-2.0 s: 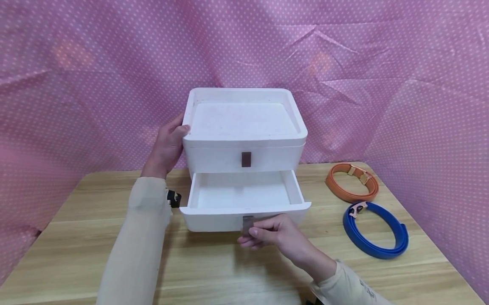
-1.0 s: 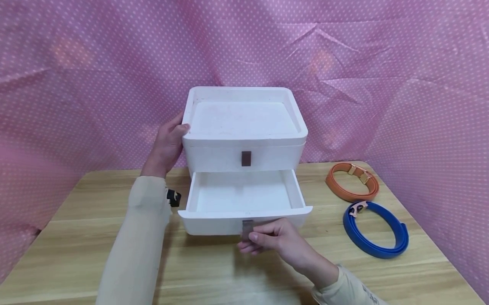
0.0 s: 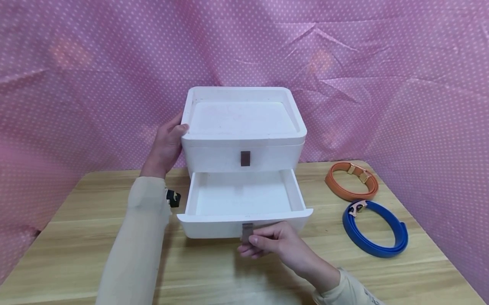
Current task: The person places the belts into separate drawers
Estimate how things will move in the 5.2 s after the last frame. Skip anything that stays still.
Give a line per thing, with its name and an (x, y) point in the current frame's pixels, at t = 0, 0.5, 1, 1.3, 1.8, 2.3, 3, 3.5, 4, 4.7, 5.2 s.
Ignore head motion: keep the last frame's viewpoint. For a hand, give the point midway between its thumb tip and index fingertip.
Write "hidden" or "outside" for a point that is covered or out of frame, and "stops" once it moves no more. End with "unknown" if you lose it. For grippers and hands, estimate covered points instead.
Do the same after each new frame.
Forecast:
coiled blue belt: (375, 229) (375, 229) (375, 229) (375, 229) (373, 226) (374, 224) (372, 204) (363, 193) (344, 189) (320, 185) (294, 185)
right hand: (242, 240) (260, 244) (321, 230) (357, 232) (358, 246) (361, 239) (363, 220) (360, 216) (346, 210) (326, 209) (302, 210)

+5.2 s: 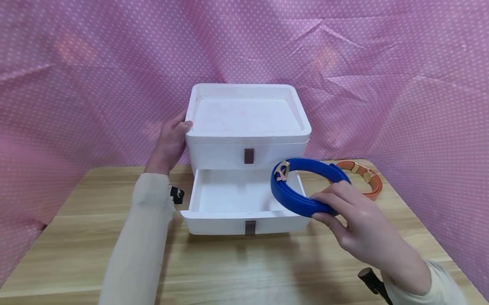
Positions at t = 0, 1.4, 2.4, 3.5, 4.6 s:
coiled blue belt: (310, 187) (263, 191) (262, 189) stops
right hand: (308, 210) (260, 206) (259, 202) (255, 207) (253, 202)

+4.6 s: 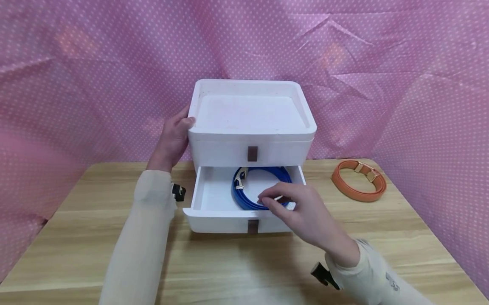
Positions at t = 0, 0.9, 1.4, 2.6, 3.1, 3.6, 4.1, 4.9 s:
right hand: (257, 202) (255, 240) (250, 237) (250, 226) (248, 223) (248, 222) (247, 219) (247, 216)

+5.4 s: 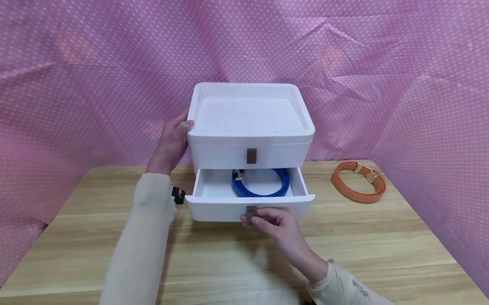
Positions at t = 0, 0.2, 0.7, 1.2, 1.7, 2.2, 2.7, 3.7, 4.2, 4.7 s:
right hand: (246, 218) (246, 216) (245, 215) (246, 213) (246, 211) (246, 209) stops

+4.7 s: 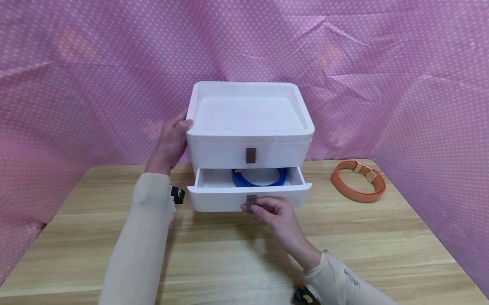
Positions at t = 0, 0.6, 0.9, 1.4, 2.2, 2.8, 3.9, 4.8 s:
right hand: (246, 205) (246, 201) (245, 201) (245, 200) (245, 198) (246, 196) stops

